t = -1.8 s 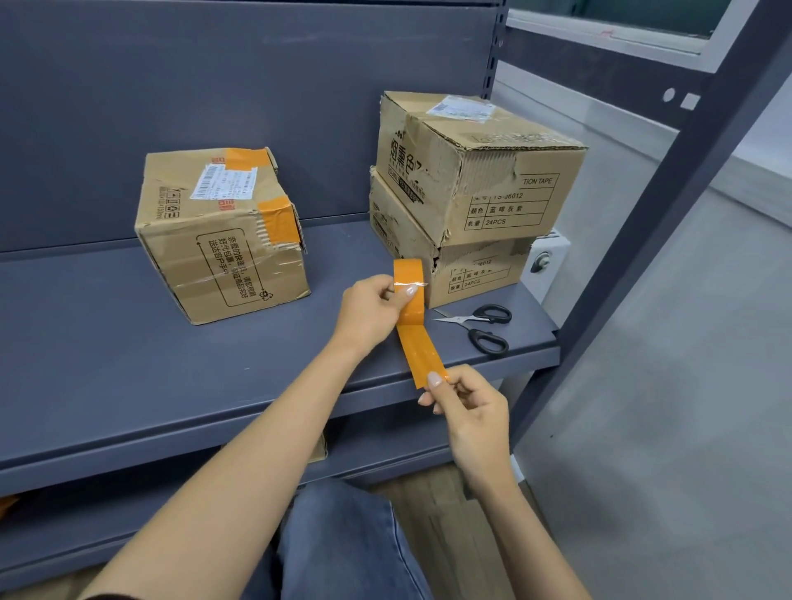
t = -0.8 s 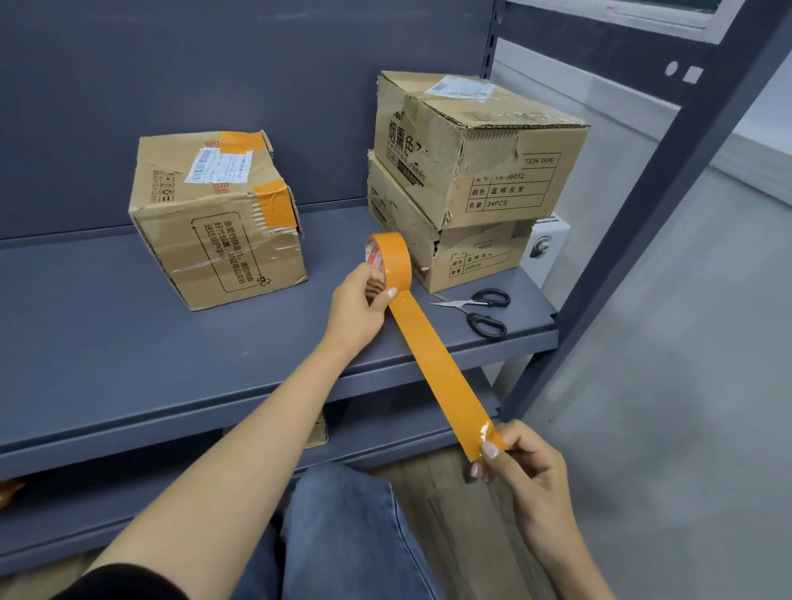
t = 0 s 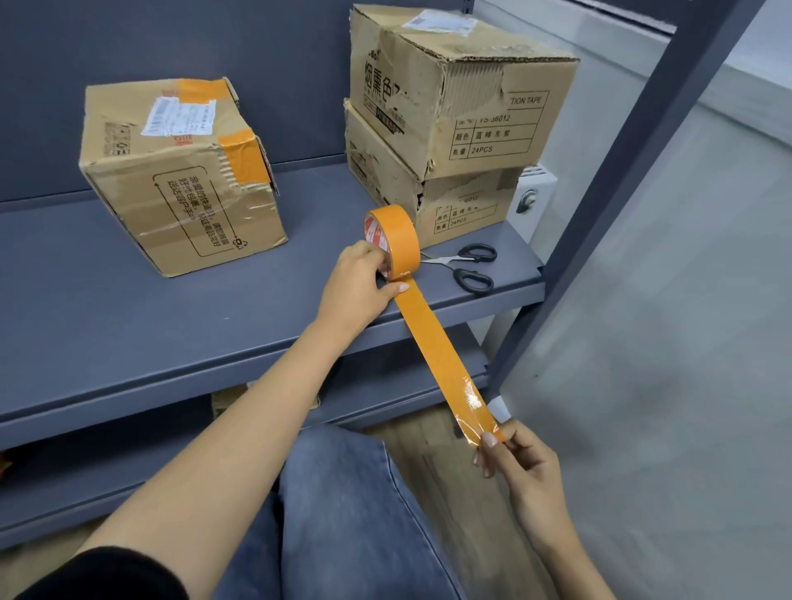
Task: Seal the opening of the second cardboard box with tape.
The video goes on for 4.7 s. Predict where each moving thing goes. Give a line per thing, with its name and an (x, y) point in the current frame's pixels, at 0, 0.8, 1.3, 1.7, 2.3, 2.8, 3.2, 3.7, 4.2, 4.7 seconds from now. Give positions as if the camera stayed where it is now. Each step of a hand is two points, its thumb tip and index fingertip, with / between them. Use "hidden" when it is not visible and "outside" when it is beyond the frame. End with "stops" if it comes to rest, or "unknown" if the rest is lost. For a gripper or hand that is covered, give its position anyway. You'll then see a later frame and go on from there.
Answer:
black-handled scissors: (460, 265) (460, 265) (460, 265) (460, 265) (469, 267) (495, 333) (474, 342) (466, 342) (478, 343) (461, 350)
left hand: (405, 282)/(385, 272) (474, 423)/(473, 423) (468, 424)/(465, 424) (462, 417)/(470, 423) (455, 417)/(465, 423) (457, 420)/(465, 425) (450, 420)/(458, 426) (444, 422)/(451, 426) (434, 424)/(441, 427) (443, 447)/(446, 454)
right hand: (482, 437)/(484, 461) (479, 438)/(471, 455) (477, 451)/(479, 462) (510, 324)/(500, 315) (473, 278)/(483, 254) (496, 344)/(504, 341) (478, 343)/(483, 347) (478, 348)/(488, 347) (487, 352)/(491, 355) (461, 360)/(479, 362)

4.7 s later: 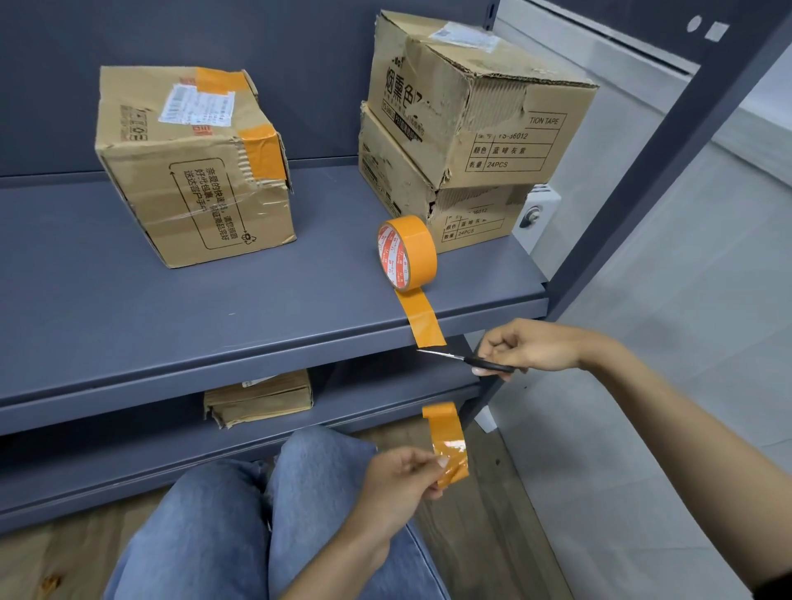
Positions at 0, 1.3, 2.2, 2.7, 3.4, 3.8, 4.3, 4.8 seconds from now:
black-handled scissors: (470, 361) (470, 274) stops
long strip of orange tape: (447, 442) (378, 328) (318, 313) (288, 277) (231, 215) (195, 166) (167, 123) (184, 138)
left hand: (445, 457)/(448, 464) (380, 342)/(374, 328) (309, 322)/(321, 315) (277, 316)/(266, 314) (210, 247)/(186, 213) (157, 199)/(149, 189) (85, 112)/(74, 115) (105, 120)/(102, 131)
right hand: (468, 371)/(482, 373) (482, 251)/(496, 270) (308, 299)/(292, 291) (319, 218)/(307, 240) (279, 171)/(250, 138) (253, 126)/(247, 80) (245, 111)/(245, 95) (241, 123)/(249, 121)

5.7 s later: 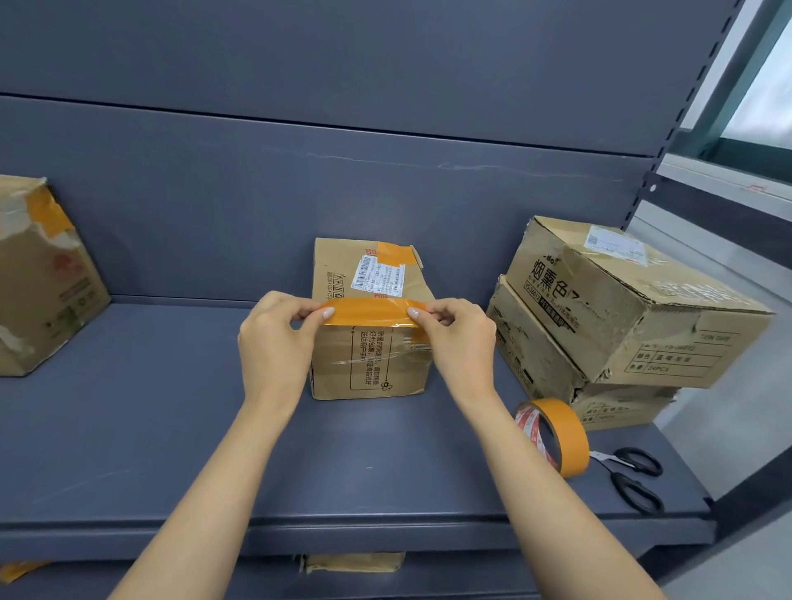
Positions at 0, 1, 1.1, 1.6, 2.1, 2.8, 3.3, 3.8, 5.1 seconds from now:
left hand: (325, 308)/(321, 307) (335, 310)/(290, 280) (356, 314)/(303, 282) (341, 314)/(307, 288) (329, 314)/(305, 287) (352, 321)/(358, 312) (343, 319)/(360, 309) (332, 312)/(330, 306) (344, 352)/(337, 317)
right hand: (412, 304)/(418, 305) (388, 314)/(430, 283) (371, 318)/(428, 283) (386, 311)/(422, 294) (394, 311)/(422, 296) (386, 319)/(384, 308) (382, 310)/(376, 306) (394, 314)/(391, 305) (516, 411)/(517, 385)

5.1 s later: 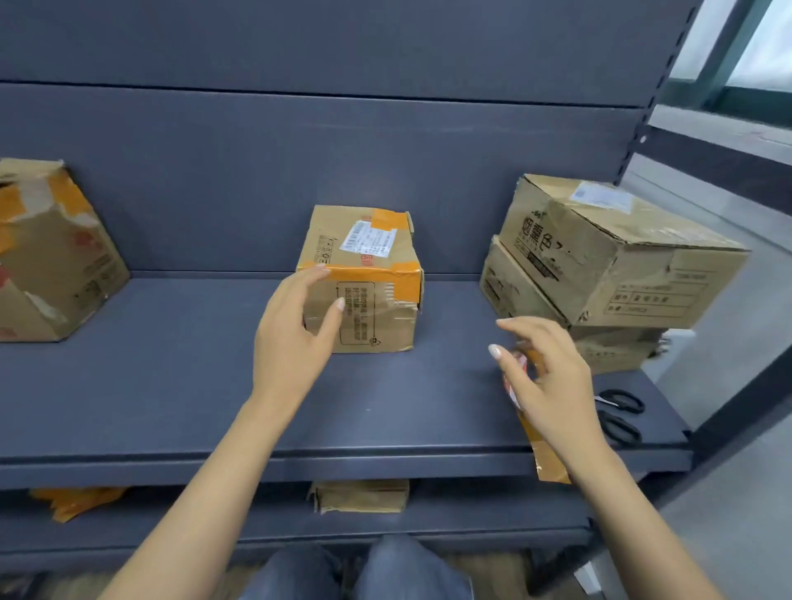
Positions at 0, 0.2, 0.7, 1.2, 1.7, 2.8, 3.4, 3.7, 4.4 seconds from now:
orange tape roll: (520, 369) (520, 369) (540, 378) (537, 376) (516, 360) (541, 378) (537, 383) stops
left hand: (336, 301)/(328, 269) (462, 360)/(462, 333) (564, 397)/(552, 395) (555, 393)/(544, 407) (531, 387)/(533, 383) (546, 404)/(514, 379) (598, 567)/(596, 581) (594, 568)/(596, 582) (591, 564)/(594, 582)
right hand: (494, 348)/(496, 325) (565, 436)/(574, 415) (564, 466)/(563, 482) (560, 460)/(552, 480) (616, 504)/(616, 531) (612, 562)/(604, 596) (609, 572)/(603, 594) outside/(596, 588) (610, 412)/(618, 384)

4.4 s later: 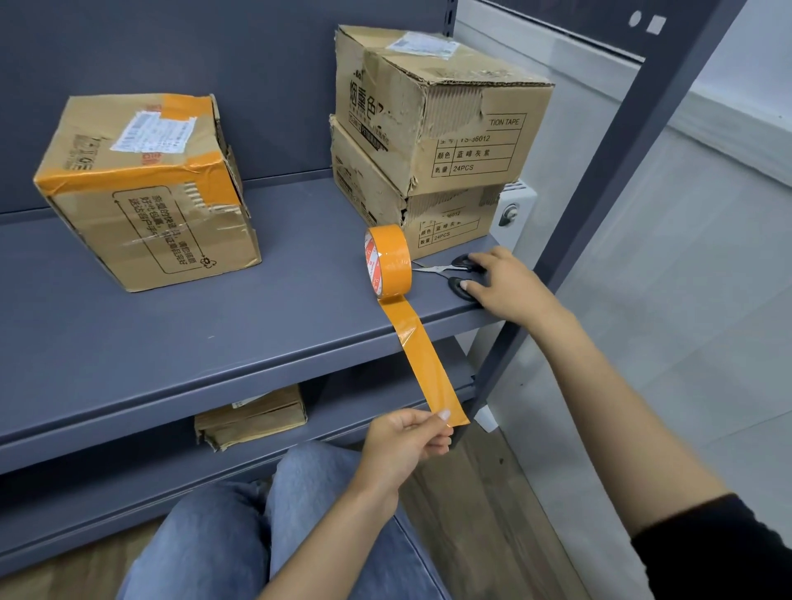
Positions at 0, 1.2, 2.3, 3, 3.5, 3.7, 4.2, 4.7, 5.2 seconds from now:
black-handled scissors: (454, 273) (471, 360) (483, 289) hidden hidden hidden hidden hidden (382, 250)
short strip of orange tape: hidden hidden (417, 388) (341, 312) (264, 292) (220, 271) (84, 196) (50, 176) (59, 190)
left hand: (446, 411)/(450, 424) (442, 417)/(445, 427) (413, 393)/(411, 402) (338, 330)/(331, 330) (270, 320)/(263, 328) (242, 314)/(236, 323) (118, 240)/(124, 251) (60, 206)/(66, 214) (62, 214)/(65, 221)
right hand: (461, 279)/(469, 252) (476, 362)/(480, 374) (476, 297)/(504, 310) (352, 255)/(361, 304) (240, 259)/(233, 250) (207, 248)/(190, 228) (58, 158)/(40, 142) (24, 136)/(22, 125) (43, 154)/(34, 142)

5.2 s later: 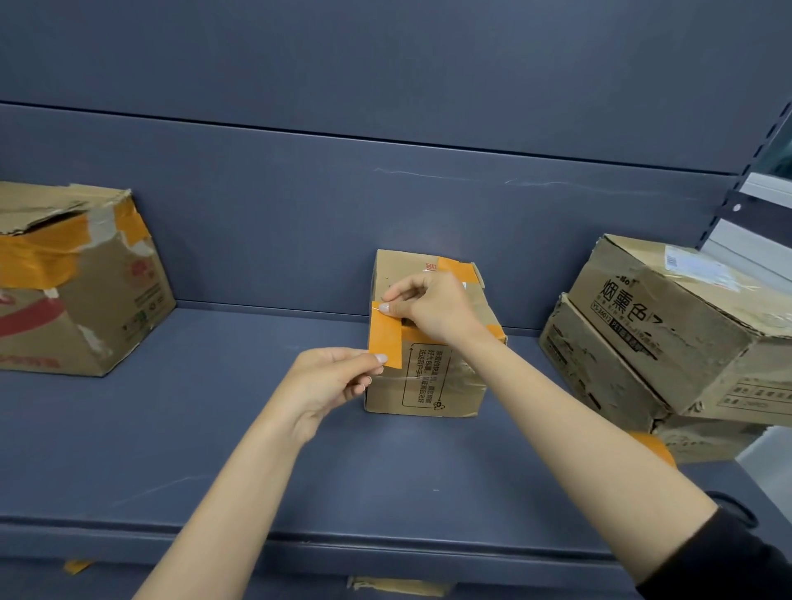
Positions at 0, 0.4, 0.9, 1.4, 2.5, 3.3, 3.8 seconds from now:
left hand: (385, 357)/(383, 362) (383, 359)/(381, 364) (382, 364)/(380, 370) (383, 362)/(381, 374) (368, 359)/(375, 372) (380, 344)/(382, 308) (378, 338)/(383, 311)
right hand: (379, 304)/(383, 298) (383, 306)/(383, 302) (379, 305)/(380, 304) (380, 311)/(379, 312) (383, 329)/(384, 319) (393, 348)/(392, 317) (394, 352)/(388, 307)

